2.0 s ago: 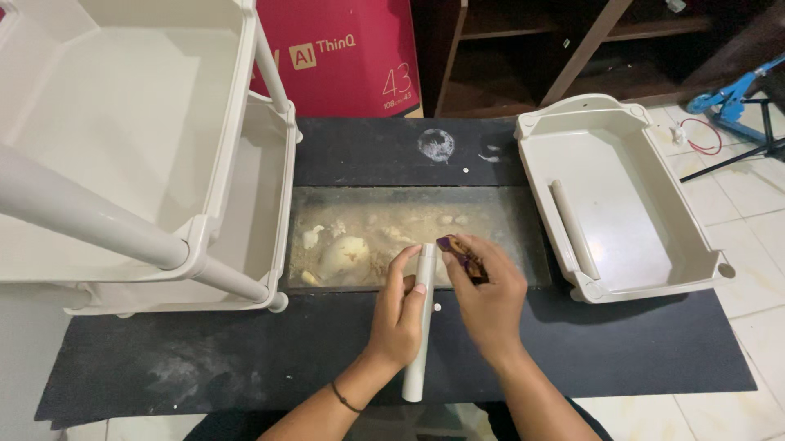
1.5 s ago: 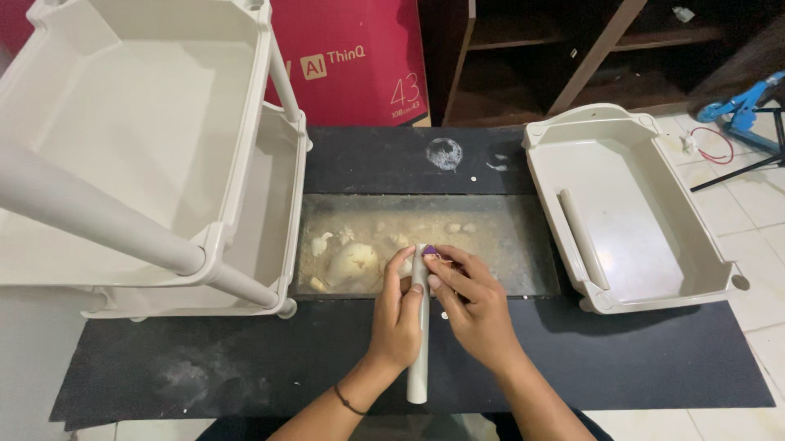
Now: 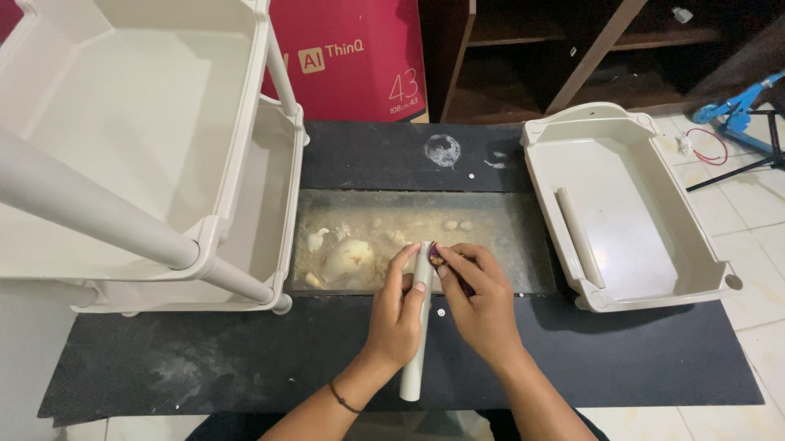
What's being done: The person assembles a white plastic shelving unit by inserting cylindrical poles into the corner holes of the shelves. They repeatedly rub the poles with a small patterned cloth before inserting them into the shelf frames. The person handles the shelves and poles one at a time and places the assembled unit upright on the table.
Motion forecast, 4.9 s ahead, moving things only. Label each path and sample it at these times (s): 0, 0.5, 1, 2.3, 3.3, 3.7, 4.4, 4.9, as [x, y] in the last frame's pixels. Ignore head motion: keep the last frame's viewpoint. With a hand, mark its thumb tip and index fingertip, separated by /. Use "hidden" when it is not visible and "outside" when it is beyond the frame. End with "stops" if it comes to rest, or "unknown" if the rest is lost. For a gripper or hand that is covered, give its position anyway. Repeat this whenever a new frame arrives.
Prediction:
small purple patterned cloth: [437, 257] [449, 258] [453, 252] [430, 259] [431, 267] [433, 265] [452, 271] [444, 281]
left hand: [418, 285]/[418, 244] [422, 292]/[421, 248] [419, 290]/[419, 248] [407, 284]/[411, 241] [404, 282]/[409, 240] [402, 279]/[410, 240] [410, 283]/[417, 243] [412, 285]/[420, 244]
right hand: [443, 269]/[440, 248] [448, 270]/[440, 248] [449, 264]/[442, 240] [438, 277]/[434, 256] [434, 288]/[420, 263] [438, 284]/[424, 261] [437, 271]/[443, 250] [431, 277]/[435, 263]

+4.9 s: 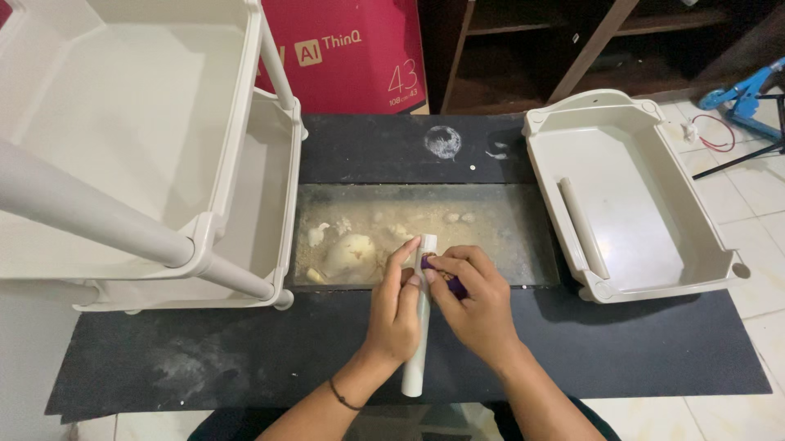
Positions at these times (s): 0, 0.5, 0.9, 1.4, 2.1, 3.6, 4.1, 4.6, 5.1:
small purple patterned cloth: [444, 276] [454, 268] [442, 276] [451, 265] [440, 274] [449, 268] [440, 278] [457, 263] [443, 268]
right hand: [430, 272]/[434, 257] [439, 264]/[444, 250] [430, 276]/[434, 255] [438, 267]/[440, 247] [430, 274]/[429, 255] [438, 264]/[441, 249] [429, 283]/[428, 262] [447, 262]/[448, 243] [432, 278]/[426, 254]

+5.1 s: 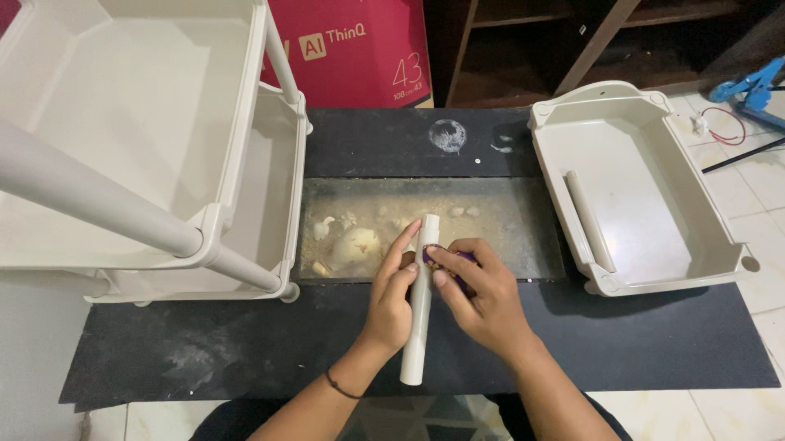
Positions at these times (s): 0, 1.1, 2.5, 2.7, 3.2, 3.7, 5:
white plastic pole: [421, 299] [427, 304] [415, 289] [410, 285] [417, 291] [413, 288] [420, 287]
small purple patterned cloth: [449, 262] [455, 267] [441, 284] [432, 303] [438, 293] [436, 295] [446, 313]
left hand: [413, 267]/[422, 222] [416, 272]/[425, 227] [397, 263]/[401, 217] [393, 261]/[395, 215] [401, 263]/[404, 217] [396, 262]/[400, 214] [404, 263]/[409, 207]
right hand: [438, 272]/[432, 248] [441, 271]/[444, 258] [429, 289]/[425, 271] [418, 304]/[411, 286] [428, 293]/[422, 275] [425, 298]/[417, 279] [436, 307]/[427, 289]

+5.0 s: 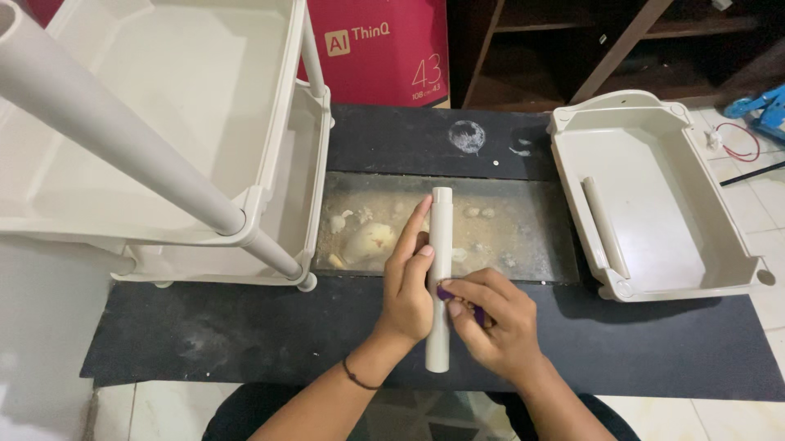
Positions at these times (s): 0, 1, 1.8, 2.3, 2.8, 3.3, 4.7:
white plastic pole: [439, 278] [438, 259] [431, 255] [441, 260] [433, 239] [438, 238] [426, 226]
small purple patterned cloth: [464, 304] [449, 290] [446, 284] [458, 275] [453, 291] [466, 278] [454, 300]
left hand: [425, 253]/[430, 199] [422, 235]/[427, 198] [413, 230]/[420, 193] [421, 246]/[436, 198] [422, 232]/[426, 195] [427, 231]/[428, 194] [415, 222]/[418, 188]
right hand: [454, 298]/[446, 279] [459, 301]/[443, 274] [459, 298]/[445, 272] [468, 289]/[457, 262] [451, 305]/[437, 278] [464, 295]/[451, 268] [452, 321]/[428, 297]

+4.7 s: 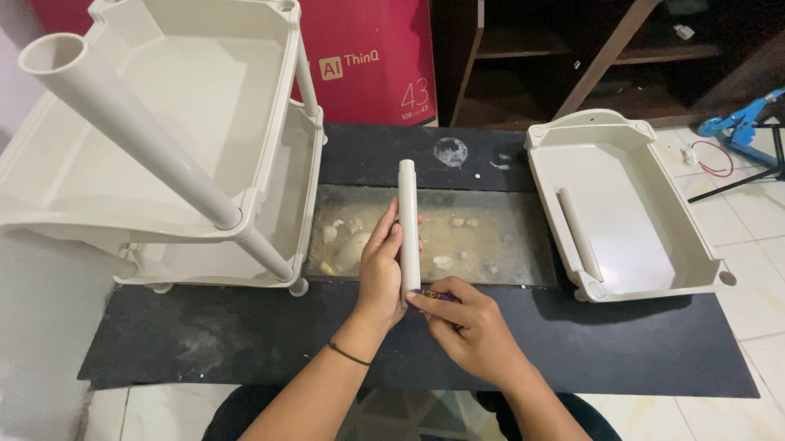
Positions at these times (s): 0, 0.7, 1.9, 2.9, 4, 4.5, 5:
white plastic pole: [410, 232] [404, 240] [391, 252] [386, 326] [366, 313] [297, 248] outside
small purple patterned cloth: [435, 296] [431, 299] [436, 283] hidden [427, 351] [435, 335] [443, 320]
white plastic shelving unit: [186, 147] [186, 147] [186, 147] [186, 147] [219, 159] [186, 184] [195, 204]
left hand: [399, 227]/[402, 198] [392, 234]/[394, 205] [379, 248]/[378, 219] [371, 313]/[336, 293] [244, 213]/[190, 255] [237, 311]/[198, 231] outside
right hand: [434, 317]/[411, 294] [430, 318]/[411, 299] [446, 306]/[440, 280] [402, 304]/[378, 280] [353, 317]/[330, 257] [301, 298]/[322, 275] [195, 284]/[183, 220]

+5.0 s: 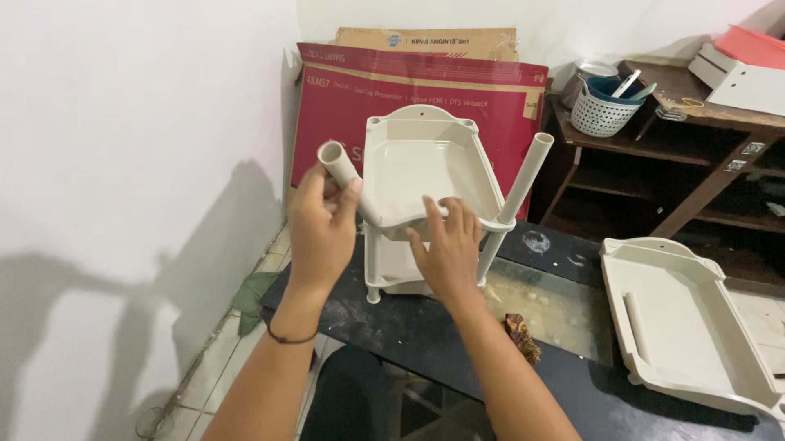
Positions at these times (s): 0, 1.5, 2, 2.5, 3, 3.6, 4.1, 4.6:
white plastic pole: [351, 181] [369, 172] [367, 176] [363, 175] [361, 177] [388, 201] [479, 191] [512, 192]
white plastic shelving unit: [429, 196] [425, 191] [425, 189] [423, 185] [418, 186] [421, 199] [398, 197] [402, 206]
left hand: [357, 183]/[347, 165] [370, 153]/[381, 173] [353, 153]/[374, 178] [340, 150]/[370, 178] [363, 180]/[374, 201] [377, 202]/[375, 197] [418, 215]/[385, 205] [334, 192]/[274, 194]
right hand: [412, 233]/[428, 199] [423, 233]/[449, 227] [423, 233]/[446, 228] [421, 230]/[444, 226] [419, 229]/[443, 226] [449, 234]/[461, 220] [452, 240]/[482, 203] [479, 225]/[497, 203]

